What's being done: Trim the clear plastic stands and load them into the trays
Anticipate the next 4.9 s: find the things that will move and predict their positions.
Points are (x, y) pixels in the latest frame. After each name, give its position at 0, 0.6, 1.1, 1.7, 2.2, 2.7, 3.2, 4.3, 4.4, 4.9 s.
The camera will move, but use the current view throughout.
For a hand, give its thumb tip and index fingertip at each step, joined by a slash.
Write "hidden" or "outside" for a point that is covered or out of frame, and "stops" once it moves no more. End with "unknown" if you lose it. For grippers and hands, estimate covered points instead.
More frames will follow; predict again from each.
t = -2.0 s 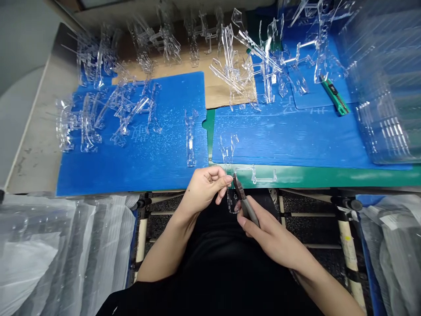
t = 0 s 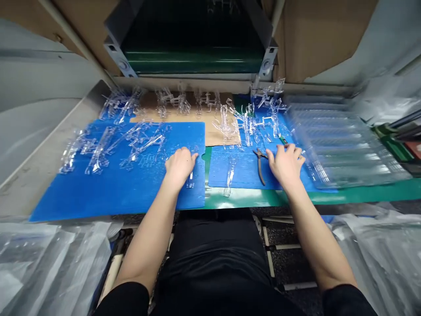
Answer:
green utility knife: (284, 142) (281, 170) (247, 204) (235, 220) (233, 221) (237, 208) (246, 214) (227, 225) stops
clear plastic stand: (191, 170) (199, 196) (197, 208) (203, 210) (205, 212) (207, 217) (216, 231) (213, 225) stops
left hand: (199, 155)/(193, 159) (198, 198)/(205, 201) (202, 211)/(209, 209) (205, 212)/(213, 212) (206, 214)/(214, 214) (207, 217)/(216, 219) (215, 213)/(218, 228) (204, 219)/(216, 237) (205, 219)/(216, 237) (208, 221)/(217, 241)
right hand: (269, 151)/(279, 150) (278, 172)/(273, 169) (241, 204)/(235, 200) (232, 219)/(223, 207) (231, 221)/(222, 209) (234, 211)/(225, 205) (223, 216)/(223, 206) (226, 230)/(215, 218) (226, 232)/(214, 218) (228, 230)/(218, 220)

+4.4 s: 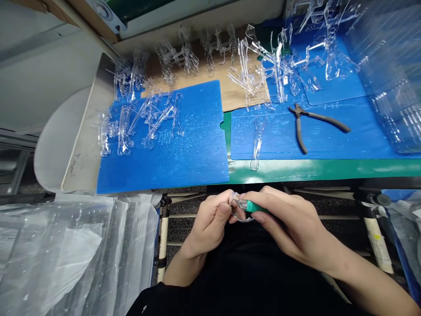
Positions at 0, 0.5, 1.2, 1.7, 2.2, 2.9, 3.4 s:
green utility knife: (255, 207) (259, 209) (286, 199) (335, 212) (269, 198) (263, 218) (269, 174)
clear plastic stand: (237, 206) (239, 207) (243, 201) (261, 189) (210, 195) (210, 204) (224, 205)
left hand: (226, 202)/(243, 220) (231, 204)/(244, 223) (233, 204)/(239, 185) (210, 197)/(231, 169) (208, 202)/(224, 193) (226, 211)/(230, 206) (231, 210)/(239, 217)
right hand: (254, 216)/(238, 201) (257, 214)/(243, 203) (253, 198)/(267, 211) (314, 196)/(312, 207) (267, 201)/(258, 193) (261, 223)/(252, 216) (260, 178)/(258, 175)

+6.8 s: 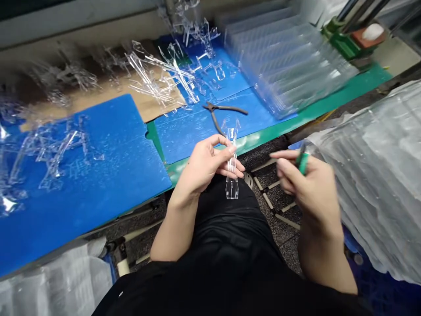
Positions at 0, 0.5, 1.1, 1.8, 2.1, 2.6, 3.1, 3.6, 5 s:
green utility knife: (303, 162) (237, 147) (214, 159) (212, 183) (216, 179) (199, 185) (196, 200) (202, 170) (209, 189)
clear plastic stand: (231, 162) (218, 170) (193, 169) (171, 188) (173, 188) (181, 194) (182, 204) (184, 206) (160, 194)
left hand: (248, 143)/(233, 149) (221, 155)/(214, 160) (188, 170)/(197, 173) (179, 188)/(184, 184) (182, 190)/(187, 188) (181, 199)/(191, 204) (184, 208)/(192, 215) (185, 211)/(196, 215) (170, 202)/(175, 196)
right hand: (277, 161)/(272, 159) (213, 138)/(220, 134) (191, 166)/(197, 167) (210, 187)/(204, 182) (212, 179)/(208, 175) (207, 191)/(182, 176) (209, 202)/(172, 189) (207, 177)/(189, 166) (203, 190)/(202, 190)

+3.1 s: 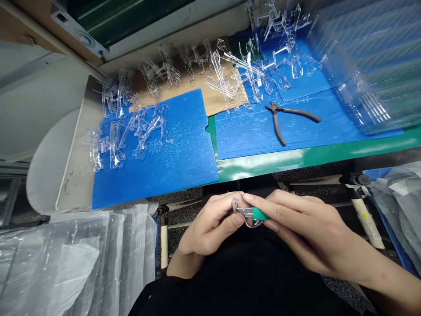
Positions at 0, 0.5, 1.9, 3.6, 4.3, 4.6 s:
green utility knife: (262, 215) (264, 180) (270, 204) hidden hidden hidden
clear plastic stand: (244, 213) (245, 215) (217, 192) hidden hidden hidden
left hand: (246, 219)/(250, 227) (246, 222)/(253, 228) (231, 205)/(231, 198) unknown
right hand: (271, 220)/(242, 197) (268, 189)/(251, 172) (265, 204)/(259, 201) unknown

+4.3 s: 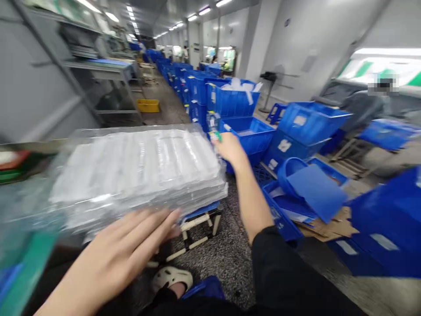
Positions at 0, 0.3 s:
green utility knife: (218, 137) (266, 144)
left hand: (165, 236)/(189, 216) (218, 168)/(216, 168)
right hand: (211, 143)/(214, 142) (255, 140)/(257, 143)

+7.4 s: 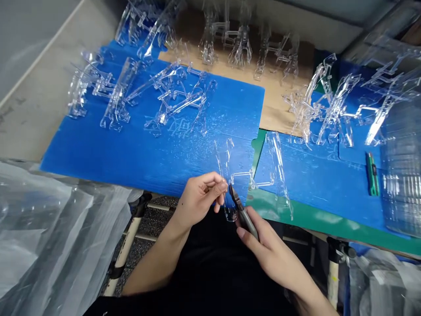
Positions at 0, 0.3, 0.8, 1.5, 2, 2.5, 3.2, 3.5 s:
dark-handled cutting pliers: (243, 215) (240, 209) (246, 211) (276, 239) (270, 234) (265, 229) (274, 233) (283, 233)
clear plastic stand: (226, 178) (222, 177) (230, 181) (230, 158) stops
clear plastic stand: (279, 171) (273, 171) (284, 177) (286, 181) (310, 167) (251, 190) (270, 195) (280, 198)
clear plastic runner: (252, 179) (247, 178) (256, 179) (266, 175) (273, 180) (282, 186) (299, 206) (307, 209)
left hand: (228, 180)/(223, 193) (223, 178)/(218, 192) (235, 179)/(227, 193) (277, 167)/(288, 170) (293, 164)/(287, 160) (261, 189)/(242, 197) (281, 207)/(264, 213) (289, 207)/(273, 216)
right hand: (237, 227)/(233, 223) (232, 219)/(229, 219) (238, 220)/(238, 228) (276, 249)/(269, 257) unknown

